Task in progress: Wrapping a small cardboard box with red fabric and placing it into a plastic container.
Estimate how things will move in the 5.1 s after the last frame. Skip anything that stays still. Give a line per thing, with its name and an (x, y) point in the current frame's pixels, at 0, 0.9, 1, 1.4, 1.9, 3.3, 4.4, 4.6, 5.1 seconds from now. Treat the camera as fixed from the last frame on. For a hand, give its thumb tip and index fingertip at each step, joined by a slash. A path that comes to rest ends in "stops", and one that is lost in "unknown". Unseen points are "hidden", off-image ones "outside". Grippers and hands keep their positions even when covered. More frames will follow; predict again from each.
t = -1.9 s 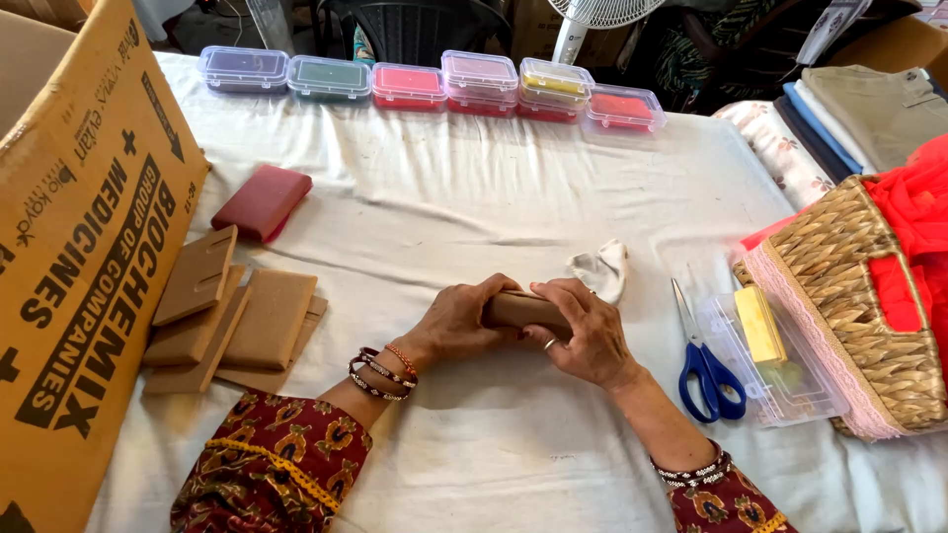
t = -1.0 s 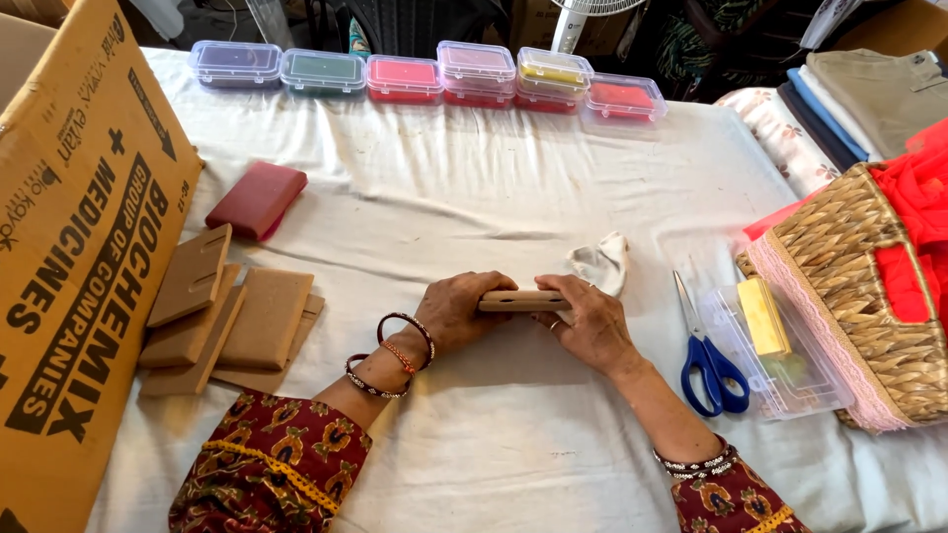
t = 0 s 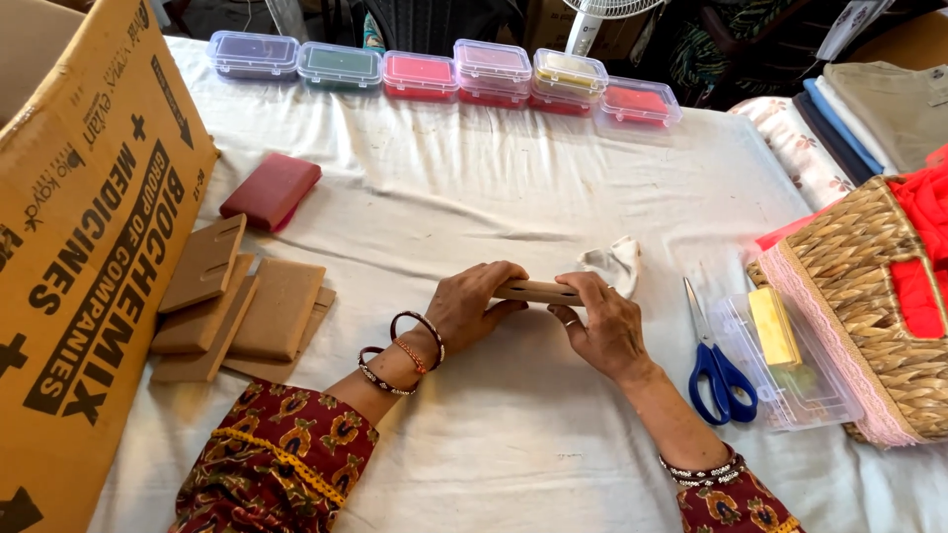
small brown cardboard box: (538, 293) (536, 284) (534, 286) (535, 284) (518, 299) (519, 296) stops
left hand: (518, 305)/(518, 278) (513, 290)/(510, 261) (511, 292)/(510, 263) (508, 292)/(510, 262) (506, 295)/(498, 270) (524, 327)/(510, 264) (519, 297)/(511, 261) stops
right hand: (553, 306)/(562, 278) (557, 299)/(570, 266) (557, 304)/(566, 269) (559, 304)/(565, 266) (536, 318)/(546, 271) (615, 265)/(638, 230) (941, 310)/outside outside (937, 302)/outside

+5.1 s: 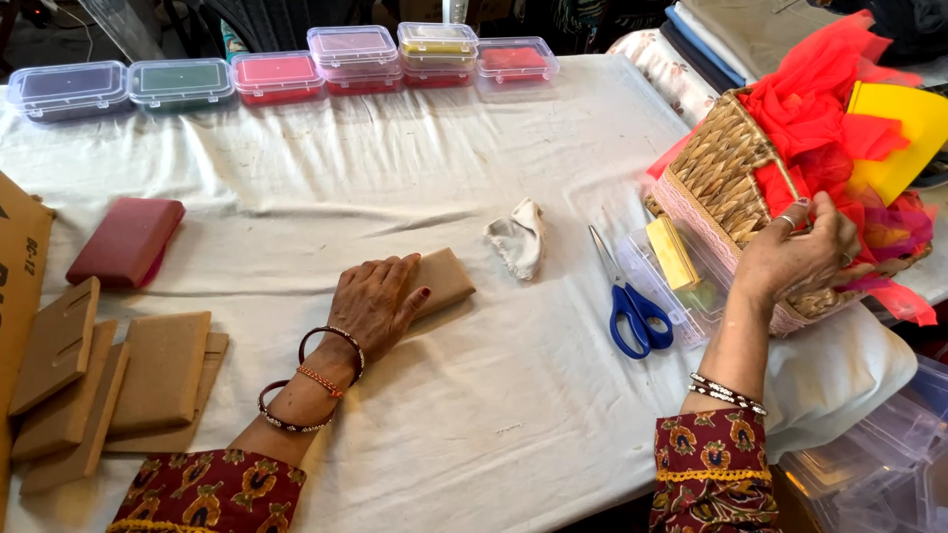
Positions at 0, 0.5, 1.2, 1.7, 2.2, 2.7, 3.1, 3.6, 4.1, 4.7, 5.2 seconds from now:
right hand: (795, 209)/(810, 200) (784, 198)/(799, 204) (782, 200)/(793, 198) (804, 211)/(806, 197) (801, 209)/(808, 195) (729, 199)/(757, 191) (721, 201)/(775, 187) (724, 196)/(780, 187) (691, 188)/(721, 163) (713, 201)/(734, 190) (736, 205)/(747, 202)

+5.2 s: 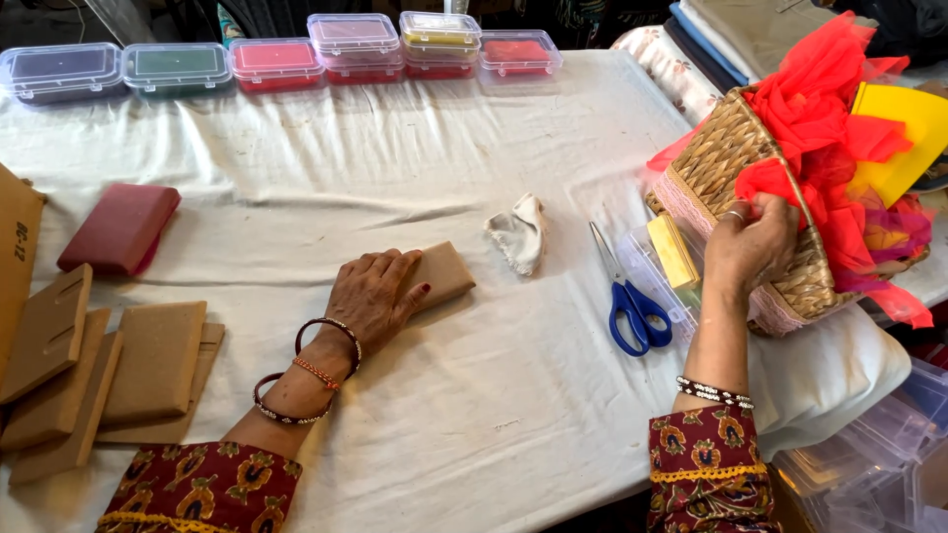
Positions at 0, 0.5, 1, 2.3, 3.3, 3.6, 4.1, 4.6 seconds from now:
small brown cardboard box: (432, 278) (432, 278) (433, 278) (435, 294) (412, 301) (413, 305) (380, 278) (344, 254)
piece of red net fabric: (766, 184) (675, 177) (606, 196) (428, 252) (449, 262) (445, 256) (401, 227) (440, 259)
small crumpled white cloth: (517, 232) (517, 232) (517, 232) (508, 225) (540, 236) stops
left hand: (426, 287)/(414, 256) (424, 287)/(412, 254) (426, 287)/(415, 254) (430, 305)/(413, 262) (428, 310)/(429, 271) (430, 315)/(411, 251) (403, 287)/(376, 235) (414, 295)/(412, 248)
right hand: (741, 205)/(752, 203) (608, 204)/(613, 206) (661, 197)/(689, 171) (490, 277)/(488, 242) (467, 314)/(458, 261) (497, 278)/(495, 240) (516, 263)/(529, 223) (497, 273)/(508, 220)

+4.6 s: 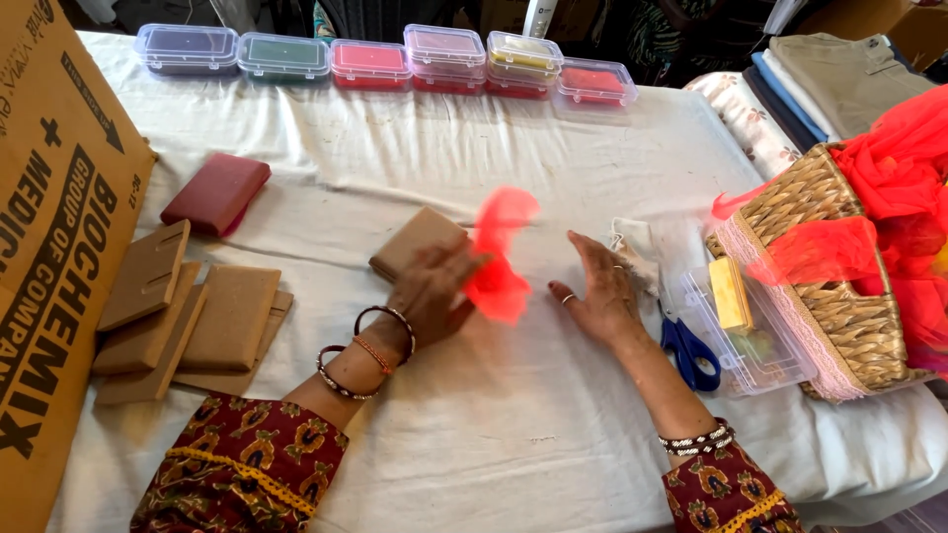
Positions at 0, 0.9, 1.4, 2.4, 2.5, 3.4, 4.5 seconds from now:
small brown cardboard box: (416, 244) (426, 242) (424, 239) (380, 235) stops
piece of red net fabric: (499, 264) (540, 269) (529, 267) (521, 286) (524, 282) (520, 268) (516, 269)
left hand: (473, 293)/(481, 247) (463, 269)/(470, 243) (440, 267)/(424, 225) (476, 276)/(476, 270) (471, 265)/(470, 257) (472, 298)/(474, 286) (437, 243)/(436, 240)
right hand: (554, 285)/(572, 235) (616, 258)/(615, 247) (588, 265)/(591, 256) (573, 294)/(561, 272) (586, 286)/(572, 263) (572, 302)/(559, 261) (584, 272)/(557, 281)

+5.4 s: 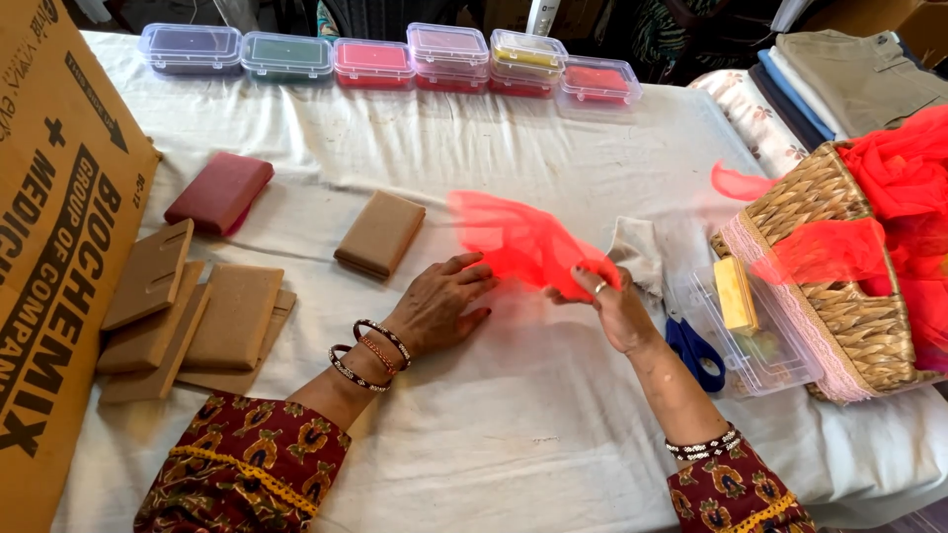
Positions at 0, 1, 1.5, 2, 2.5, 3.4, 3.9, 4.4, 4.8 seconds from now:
piece of red net fabric: (527, 246) (539, 236) (521, 244) (537, 250) (535, 255) (536, 268) (529, 273) (517, 295) (514, 277)
left hand: (487, 314)/(496, 281) (474, 294)/(484, 287) (497, 329)/(497, 295) (475, 295)/(487, 292) (469, 307)/(487, 303) (481, 323)/(497, 314) (483, 304)/(483, 299) (485, 296)/(483, 283) (467, 284)/(455, 241)
right hand: (576, 269)/(555, 270) (596, 251)/(594, 251) (556, 277)/(563, 275) (588, 256)/(595, 263) (573, 264)/(587, 243) (548, 299)/(551, 277) (564, 273)/(564, 258) (535, 307)/(538, 277) (574, 277)/(572, 268)

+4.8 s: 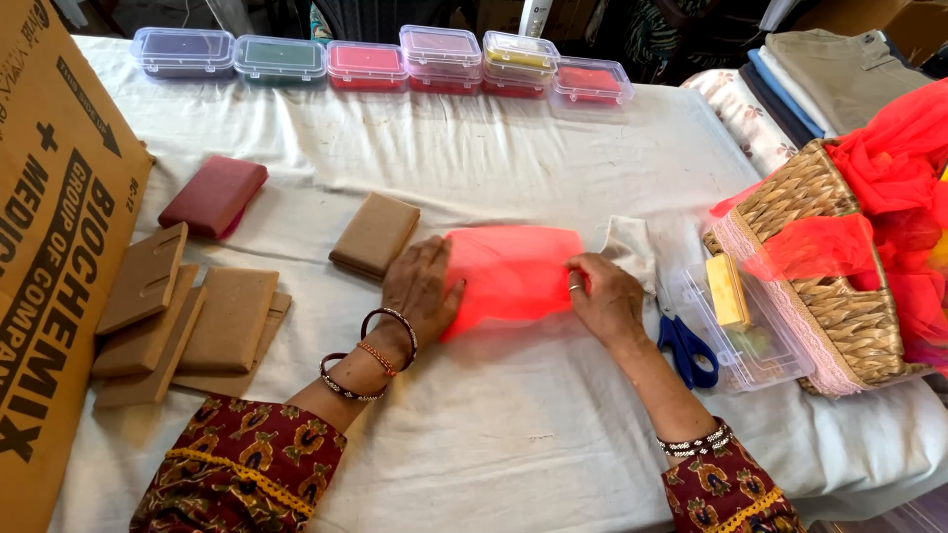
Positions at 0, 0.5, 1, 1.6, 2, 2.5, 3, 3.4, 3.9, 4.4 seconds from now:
small brown cardboard box: (375, 234) (375, 234) (375, 234) (375, 234) (375, 234) (380, 230) (500, 288) (495, 292) (496, 306) (514, 292)
piece of red net fabric: (510, 275) (502, 261) (491, 275) (501, 284) (489, 287) stops
left hand: (463, 283)/(450, 241) (495, 310)/(495, 269) (496, 339)/(479, 330) (492, 336)/(492, 302) (459, 272)/(462, 246) (404, 254)/(375, 203) (487, 319)/(501, 270) (490, 332)/(495, 277) (480, 340)/(506, 265) (497, 339)/(504, 273)
right hand: (570, 275)/(567, 267) (564, 268)/(574, 242) (535, 286)/(547, 249) (546, 278)/(556, 246) (526, 311)/(526, 276) (526, 310)/(528, 277) (546, 298)/(544, 248) (534, 323)/(518, 269) (510, 336)/(504, 277) (527, 326)/(528, 268)

